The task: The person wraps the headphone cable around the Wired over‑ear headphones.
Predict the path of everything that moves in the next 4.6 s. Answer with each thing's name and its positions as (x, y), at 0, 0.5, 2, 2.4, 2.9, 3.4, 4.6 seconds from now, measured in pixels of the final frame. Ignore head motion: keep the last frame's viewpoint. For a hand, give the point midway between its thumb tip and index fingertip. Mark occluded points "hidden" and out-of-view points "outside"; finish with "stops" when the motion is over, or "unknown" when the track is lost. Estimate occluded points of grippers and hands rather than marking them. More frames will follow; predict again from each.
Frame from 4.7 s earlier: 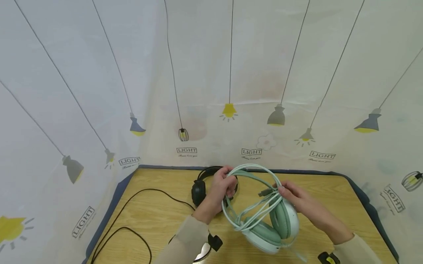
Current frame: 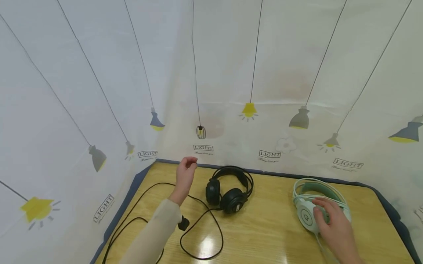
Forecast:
black wired headphones: (228, 192) (228, 192) (232, 192) (232, 195) (237, 196) (251, 200) (269, 205)
left hand: (198, 160) (209, 169) (218, 178) (222, 174) (225, 174) (232, 176) (250, 178)
right hand: (308, 200) (295, 201) (289, 204) (288, 205) (285, 205) (275, 193) (279, 183)

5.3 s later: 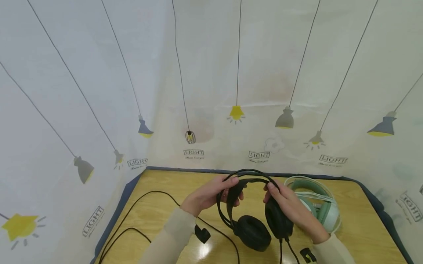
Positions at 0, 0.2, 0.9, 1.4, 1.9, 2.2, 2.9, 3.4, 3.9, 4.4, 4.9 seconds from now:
black wired headphones: (256, 213) (257, 215) (261, 214) (259, 212) (261, 209) (254, 191) (236, 164) (223, 160) (224, 169) (223, 165) (228, 175)
left hand: (242, 184) (242, 190) (243, 189) (245, 185) (235, 176) (224, 163) (192, 156) (184, 156) (194, 158) (190, 156) (205, 163)
right hand: (265, 185) (264, 186) (265, 185) (264, 184) (277, 178) (294, 183) (276, 205) (284, 214) (285, 207) (287, 209) (282, 212)

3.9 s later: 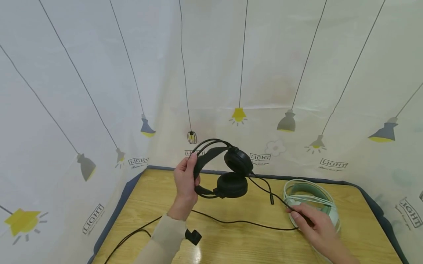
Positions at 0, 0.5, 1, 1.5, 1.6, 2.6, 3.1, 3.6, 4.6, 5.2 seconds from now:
black wired headphones: (226, 170) (225, 166) (230, 176) (235, 197) (237, 199) (246, 208) (254, 200) (261, 182) (250, 156) (237, 152)
left hand: (197, 158) (192, 156) (207, 164) (215, 172) (216, 173) (215, 177) (204, 170) (210, 167) (208, 155) (203, 154)
right hand: (286, 209) (288, 212) (283, 214) (286, 199) (286, 197) (269, 183) (258, 178) (257, 192) (239, 222) (246, 234)

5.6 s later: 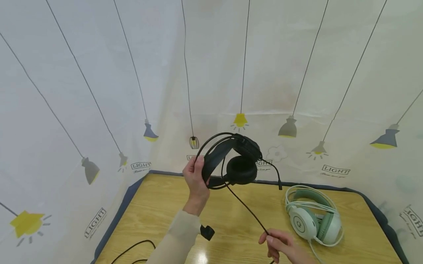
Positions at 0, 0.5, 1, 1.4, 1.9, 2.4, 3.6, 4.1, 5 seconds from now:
black wired headphones: (233, 160) (240, 168) (246, 183) (247, 190) (251, 200) (253, 202) (256, 204) (262, 206) (261, 171)
left hand: (205, 159) (214, 165) (222, 169) (225, 170) (225, 172) (223, 172) (212, 173) (212, 172) (210, 164)
right hand: (262, 234) (277, 212) (285, 200) (292, 193) (291, 182) (290, 174) (264, 170) unknown

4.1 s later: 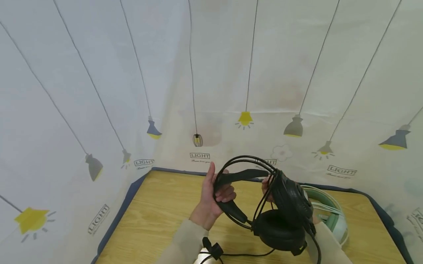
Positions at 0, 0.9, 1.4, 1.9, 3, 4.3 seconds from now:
black wired headphones: (267, 206) (267, 171) (255, 165) (252, 169) (250, 175) (262, 196)
left hand: (216, 171) (215, 163) (211, 163) (213, 164) (217, 170) (227, 174)

